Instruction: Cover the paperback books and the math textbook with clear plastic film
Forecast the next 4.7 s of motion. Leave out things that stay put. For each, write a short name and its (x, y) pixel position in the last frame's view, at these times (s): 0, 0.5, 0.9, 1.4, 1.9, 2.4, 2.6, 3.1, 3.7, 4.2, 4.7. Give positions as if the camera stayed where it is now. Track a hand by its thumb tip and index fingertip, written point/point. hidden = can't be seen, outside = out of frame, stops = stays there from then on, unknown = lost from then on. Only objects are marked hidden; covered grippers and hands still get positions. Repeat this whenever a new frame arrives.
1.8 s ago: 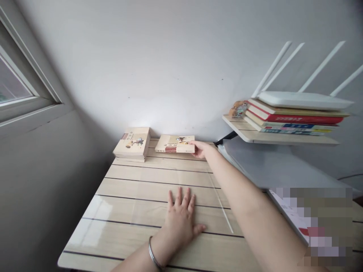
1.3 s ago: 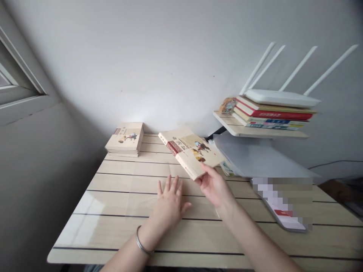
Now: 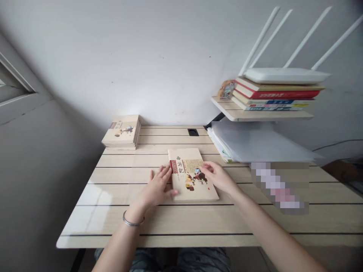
right hand: (199, 167)/(202, 164) (200, 166)/(200, 162) (201, 166)/(200, 163) (199, 167)/(199, 163) (200, 166)/(198, 164) (182, 152)/(182, 147) (179, 154)/(180, 149) (180, 153)/(182, 151) (186, 154)/(185, 149) stops

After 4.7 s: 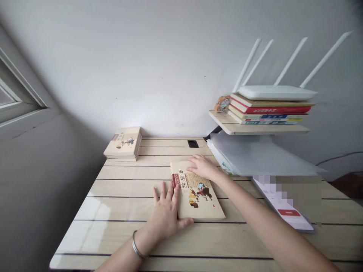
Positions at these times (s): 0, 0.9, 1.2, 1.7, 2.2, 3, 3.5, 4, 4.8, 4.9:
cream illustrated paperback book: (196, 190) (196, 191) (196, 189) (193, 193) (183, 191) (179, 193) (178, 191) (178, 191) (182, 193) (177, 197)
right hand: (187, 168)/(188, 161) (189, 166)/(189, 161) (190, 157)/(189, 157) (179, 164)/(172, 162) (168, 168)/(167, 160) (168, 168)/(172, 163) (176, 170)/(178, 164) (176, 171)/(179, 165) (192, 183)/(206, 187) (192, 190)/(205, 196)

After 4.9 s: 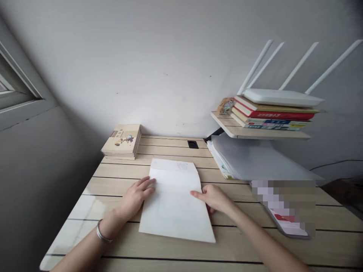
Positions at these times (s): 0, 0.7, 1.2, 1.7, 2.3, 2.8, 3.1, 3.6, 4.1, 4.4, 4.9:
cream illustrated paperback book: (176, 198) (174, 198) (175, 199) (173, 196) (176, 202) (176, 196) (177, 199) (176, 205) (176, 201) stops
clear plastic book cover: hidden hidden hidden (171, 160) (177, 181) (175, 162) (173, 159) (174, 159) (173, 162) (174, 162) (176, 160)
left hand: (150, 193)/(157, 191) (144, 185)/(141, 180) (144, 201)/(145, 190) (152, 161)/(145, 160) (144, 184)/(143, 195) (145, 162)/(150, 165) (147, 162)/(151, 159) (149, 165)/(150, 160) (152, 170)/(152, 175) (151, 173)/(150, 176) (151, 172)/(142, 162)
right hand: (191, 191)/(204, 198) (189, 191)/(202, 199) (190, 192)/(200, 196) (192, 161)/(195, 161) (205, 181)/(209, 169) (201, 177)/(207, 166) (200, 168)/(199, 176) (190, 172)/(192, 178) (194, 170)/(197, 176) (198, 171)/(199, 176) (198, 171)/(204, 177)

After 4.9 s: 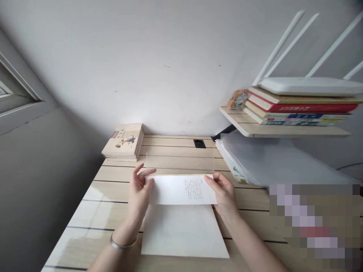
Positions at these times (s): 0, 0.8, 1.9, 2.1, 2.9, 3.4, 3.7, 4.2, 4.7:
left hand: (153, 177)/(143, 166) (153, 178)/(145, 167) (154, 177)/(145, 168) (154, 177)/(145, 168) (155, 176)/(144, 171) (154, 175)/(149, 174) (158, 178)/(153, 175) stops
right hand: (206, 177)/(213, 183) (206, 175)/(207, 176) (205, 175)/(206, 171) (204, 175)/(206, 172) (200, 179)/(202, 175) (201, 178)/(204, 175) (201, 176)/(204, 175) (204, 175)/(202, 178) (203, 176)/(202, 179)

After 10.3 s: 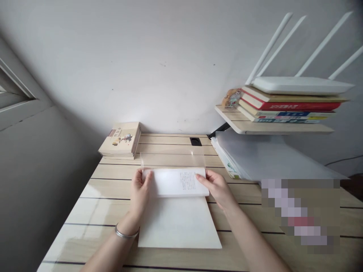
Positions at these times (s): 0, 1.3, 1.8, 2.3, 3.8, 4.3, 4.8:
left hand: (151, 172)/(150, 173) (156, 174)/(149, 172) (158, 177)/(151, 169) (153, 173)/(149, 170) (156, 174)/(154, 172) (157, 177)/(154, 171) (154, 178)/(153, 172)

